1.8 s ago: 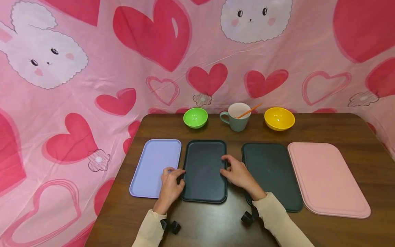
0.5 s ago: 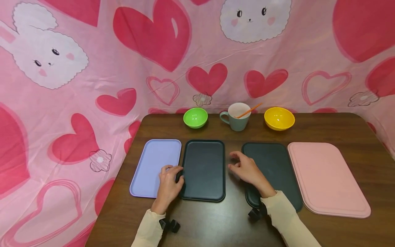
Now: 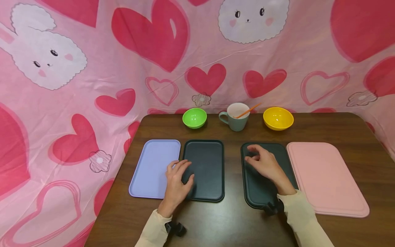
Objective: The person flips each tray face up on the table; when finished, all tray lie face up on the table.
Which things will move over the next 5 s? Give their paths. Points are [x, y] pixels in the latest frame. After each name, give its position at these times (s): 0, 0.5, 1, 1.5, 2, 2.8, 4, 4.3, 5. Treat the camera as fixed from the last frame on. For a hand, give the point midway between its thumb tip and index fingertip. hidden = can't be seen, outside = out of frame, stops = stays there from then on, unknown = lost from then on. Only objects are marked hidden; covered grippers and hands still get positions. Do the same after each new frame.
left hand: [192, 171] [223, 182] [241, 191] [250, 197] [255, 199] [259, 197] [255, 190] stops
right hand: [248, 153] [265, 150] [281, 147] [284, 149] [281, 152] [280, 152] [279, 151] [278, 151] [274, 151]

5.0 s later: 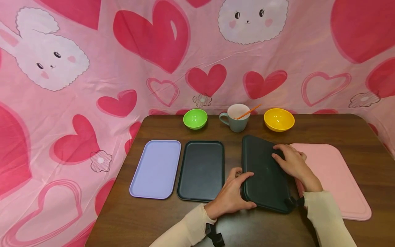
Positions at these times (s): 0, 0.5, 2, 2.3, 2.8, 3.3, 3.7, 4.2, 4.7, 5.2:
dark green tray: [267, 173] [264, 173] [261, 168] [260, 165] [257, 162] [258, 162] [260, 164] [258, 168] [260, 169] [264, 169]
left hand: [257, 190] [258, 191] [271, 192] [274, 193] [279, 191] [282, 191] [286, 193] [287, 197] [280, 189] [255, 178]
right hand: [275, 152] [270, 152] [266, 152] [267, 152] [271, 152] [274, 150] [276, 150] [279, 155] [283, 156] [287, 156]

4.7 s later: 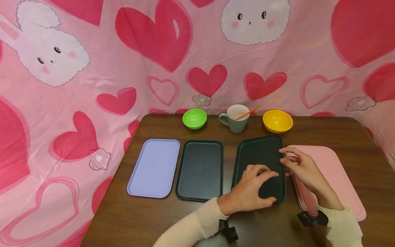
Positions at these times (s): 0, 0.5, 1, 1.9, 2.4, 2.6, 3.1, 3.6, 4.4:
dark green tray: [259, 169] [263, 169] [264, 168] [264, 168] [257, 170] [255, 171] [253, 172] stops
left hand: [279, 189] [254, 178] [247, 183] [248, 186] [242, 192] [240, 192] [239, 194] stops
right hand: [282, 157] [286, 157] [289, 157] [287, 158] [278, 161] [275, 162] [274, 163] stops

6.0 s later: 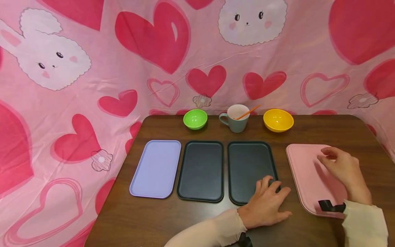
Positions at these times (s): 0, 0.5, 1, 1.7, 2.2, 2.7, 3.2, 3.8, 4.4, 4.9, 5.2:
large pink tray: [325, 180] [325, 180] [325, 180] [325, 179] [325, 179] [323, 178] [322, 176] [320, 174] stops
left hand: [293, 205] [304, 208] [310, 213] [318, 209] [318, 206] [316, 205] [314, 200] [313, 196] [315, 194] [314, 190] [315, 190]
right hand: [323, 154] [328, 154] [332, 155] [330, 154] [330, 155] [329, 154] [330, 153] [329, 154] [327, 157] [319, 158] [318, 158]

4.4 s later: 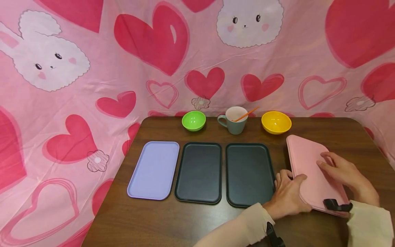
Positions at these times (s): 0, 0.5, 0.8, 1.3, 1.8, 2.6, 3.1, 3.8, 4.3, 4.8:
large pink tray: [318, 175] [317, 174] [317, 173] [315, 172] [315, 170] [316, 167] [318, 168] [322, 169] [326, 172] [329, 173]
left hand: [312, 196] [312, 192] [313, 192] [317, 193] [323, 195] [335, 199] [341, 202] [350, 206] [328, 199] [326, 217]
right hand: [325, 158] [317, 160] [316, 159] [314, 159] [316, 159] [324, 157] [327, 159] [330, 159] [334, 159] [341, 160]

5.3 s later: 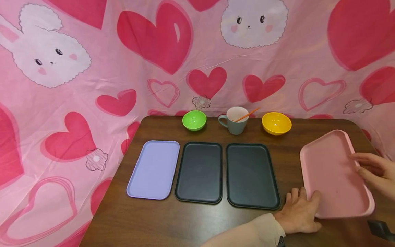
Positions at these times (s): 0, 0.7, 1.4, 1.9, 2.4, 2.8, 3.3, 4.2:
large pink tray: [335, 175] [341, 177] [343, 179] [345, 182] [338, 182] [325, 179] [315, 178] hidden
left hand: [324, 217] [321, 214] [321, 207] [320, 205] [314, 210] [304, 209] [298, 211] unknown
right hand: [357, 162] [371, 166] [380, 172] unknown

